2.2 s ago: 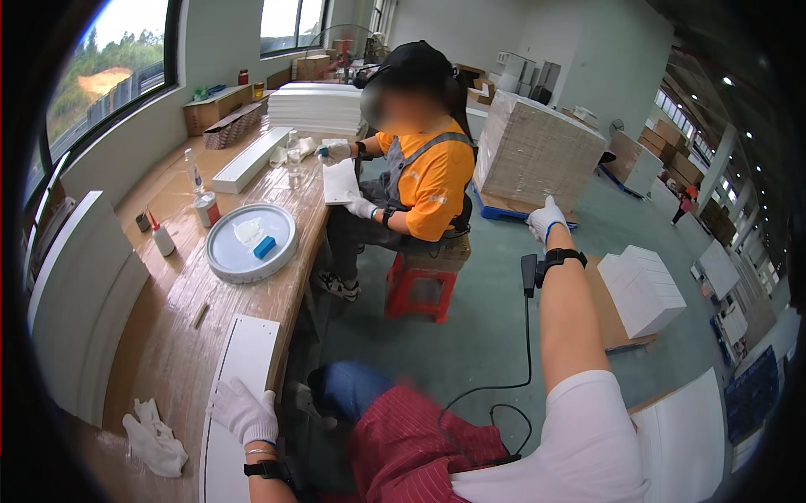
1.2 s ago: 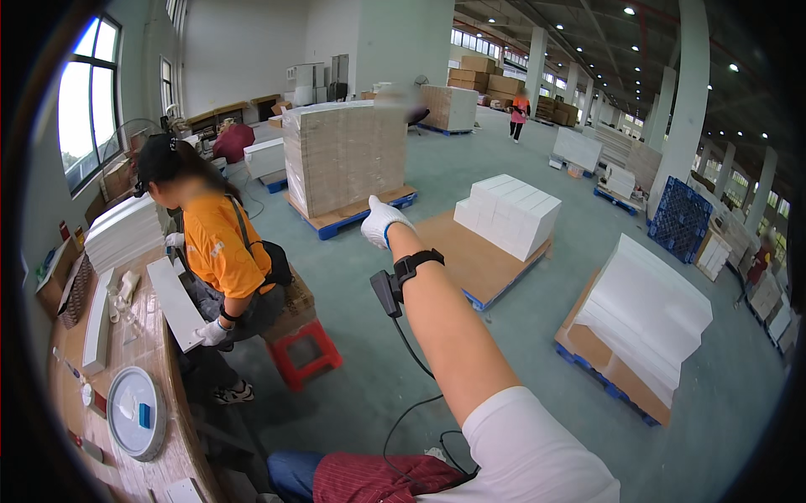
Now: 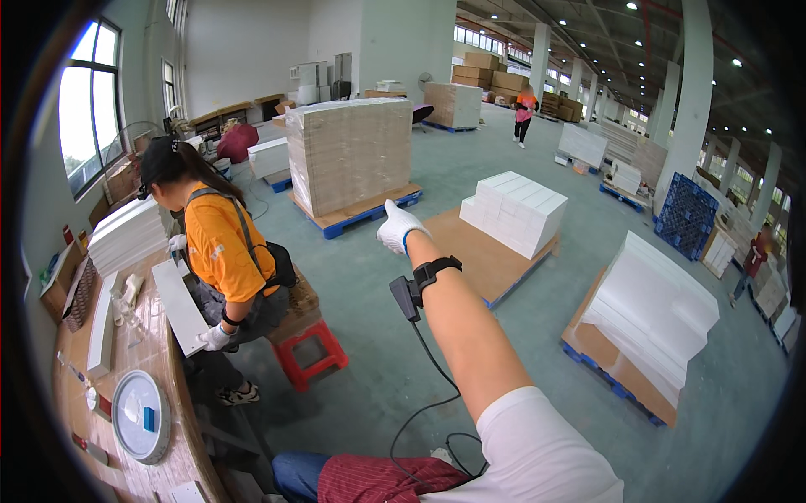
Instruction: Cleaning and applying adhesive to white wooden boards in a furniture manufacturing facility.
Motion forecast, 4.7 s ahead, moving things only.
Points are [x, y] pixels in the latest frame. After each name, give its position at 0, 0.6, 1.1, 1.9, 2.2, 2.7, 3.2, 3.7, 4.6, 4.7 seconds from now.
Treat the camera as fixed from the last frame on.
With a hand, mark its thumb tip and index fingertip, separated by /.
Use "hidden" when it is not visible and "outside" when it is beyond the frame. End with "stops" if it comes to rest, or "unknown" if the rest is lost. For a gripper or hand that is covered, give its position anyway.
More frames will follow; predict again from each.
small metal scraper blade: hidden [341, 342] [341, 389] [345, 398] [345, 399] [347, 395] [347, 393] [349, 399] [345, 395] [343, 394]
right hand: [378, 225]/[380, 220] [355, 339]/[345, 305] [357, 386]/[343, 356] [360, 396]/[345, 367] [360, 399]/[344, 369] [360, 398]/[343, 385] [357, 397]/[341, 388] [358, 400]/[348, 398] stops

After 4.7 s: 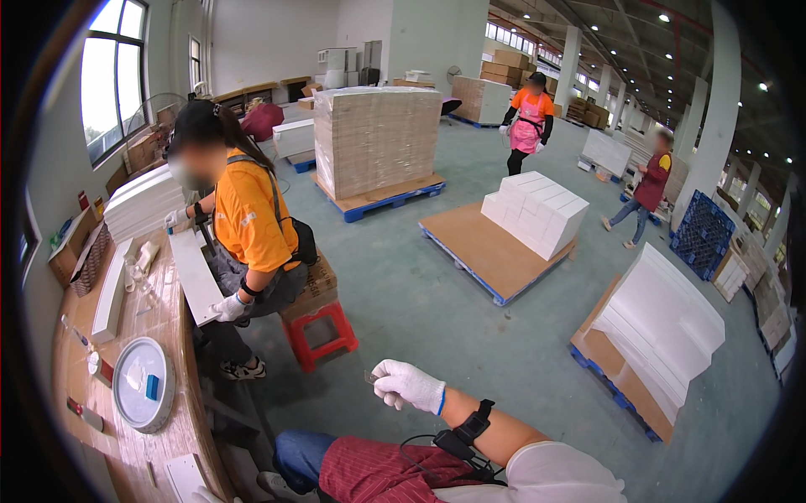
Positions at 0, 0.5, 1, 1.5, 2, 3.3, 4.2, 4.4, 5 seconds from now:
small metal scraper blade: [370, 377] [369, 379] [368, 382] [370, 386] [368, 390] stops
right hand: [379, 385]/[376, 383] [377, 389]/[366, 384] [375, 393]/[366, 388] [377, 398]/[367, 393] [374, 400]/[369, 398] stops

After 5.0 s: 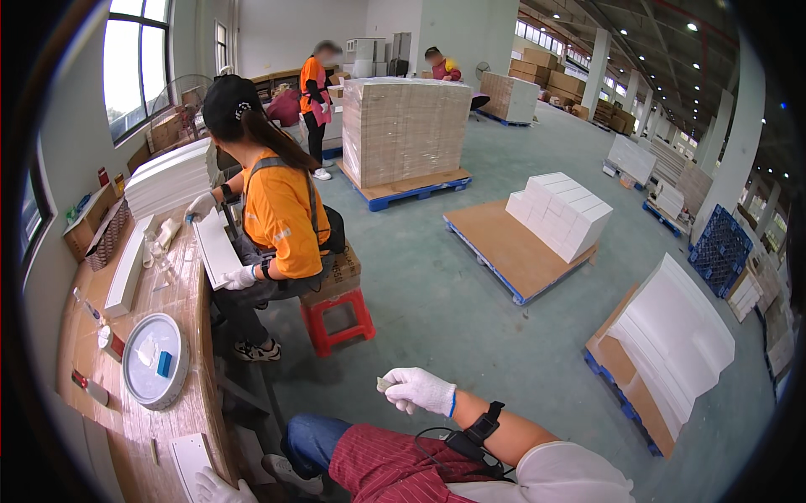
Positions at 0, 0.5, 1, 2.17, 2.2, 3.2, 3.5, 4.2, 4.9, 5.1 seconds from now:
small metal scraper blade: [383, 384] [383, 385] [383, 386] [379, 388] [379, 388] [376, 385] [375, 389] [375, 387] [370, 394] [374, 388]

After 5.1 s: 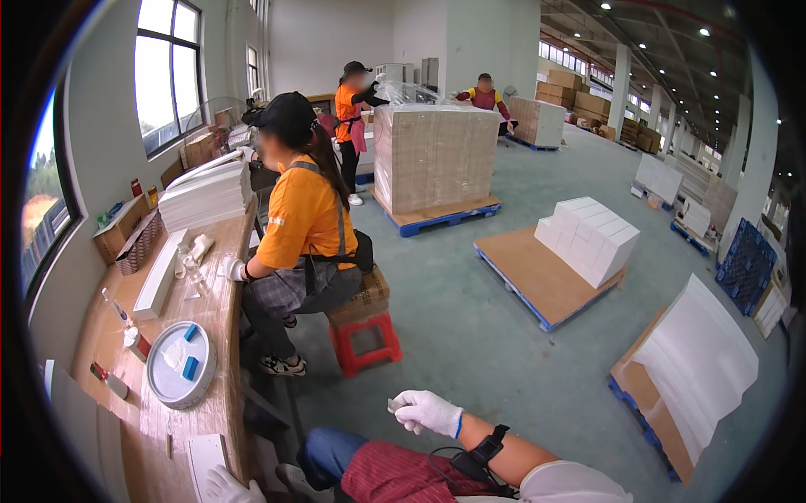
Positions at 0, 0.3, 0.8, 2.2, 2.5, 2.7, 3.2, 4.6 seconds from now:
small metal scraper blade: [394, 405] [395, 408] [369, 413] outside outside [252, 491] [306, 431] [353, 409]
left hand: [257, 484]/[222, 471] [258, 485]/[221, 471] outside/[221, 501] unknown
right hand: [397, 415]/[394, 414] [399, 416]/[395, 416] [376, 415]/[372, 415] outside outside [255, 493]/[260, 496] [296, 430]/[298, 433] [339, 403]/[339, 407]

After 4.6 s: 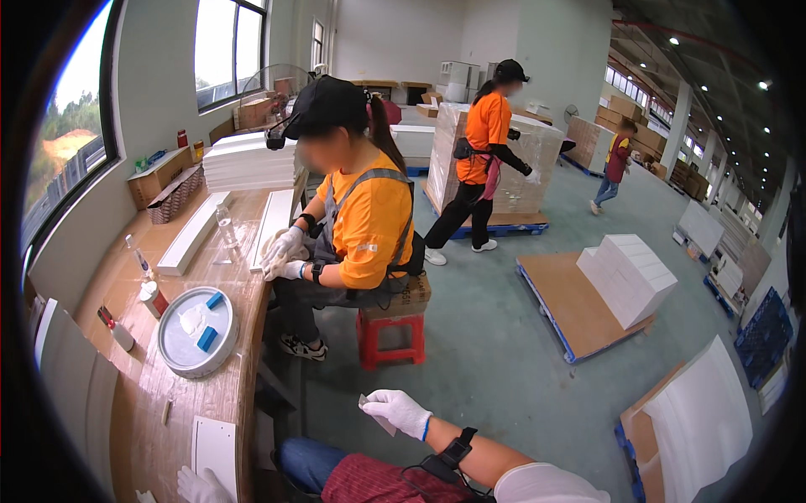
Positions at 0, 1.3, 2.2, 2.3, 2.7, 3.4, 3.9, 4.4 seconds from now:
small metal scraper blade: [377, 415] [380, 412] [379, 420] [379, 421] [350, 427] [230, 450] [203, 485] outside
left hand: [208, 470]/[185, 466] [230, 432]/[205, 417] outside outside unknown
right hand: [364, 407]/[362, 410] [368, 404]/[367, 407] [366, 414]/[364, 415] [366, 414]/[363, 415] [336, 420]/[335, 420] [238, 455]/[236, 453] [212, 483]/[208, 480] [214, 500]/[207, 497]

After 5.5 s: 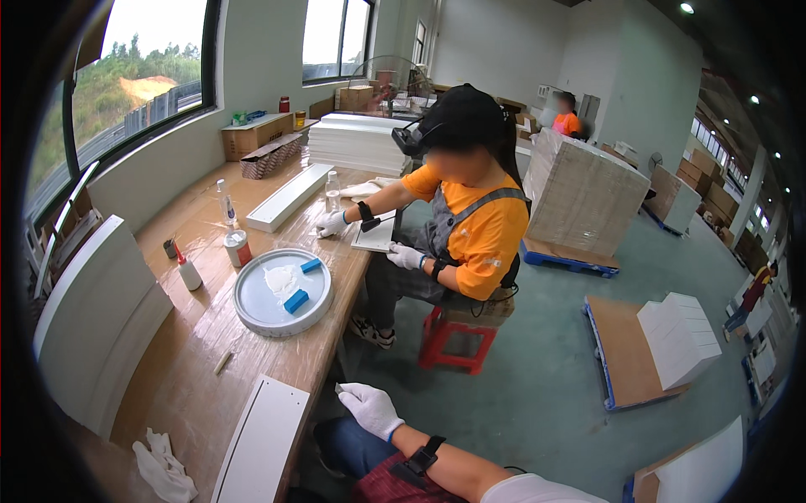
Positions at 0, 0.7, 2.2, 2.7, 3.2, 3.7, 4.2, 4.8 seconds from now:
small metal scraper blade: [340, 390] [370, 392] [306, 440] [235, 479] [309, 376] [253, 475] [242, 425] [221, 487]
left hand: outside [279, 441]/[243, 426] outside outside outside outside outside outside
right hand: [342, 393]/[342, 385] [373, 398]/[369, 389] [312, 445]/[306, 437] [242, 487]/[235, 476] [311, 382]/[311, 381] [269, 479]/[259, 475] [244, 428]/[242, 423] [228, 490]/[224, 486]

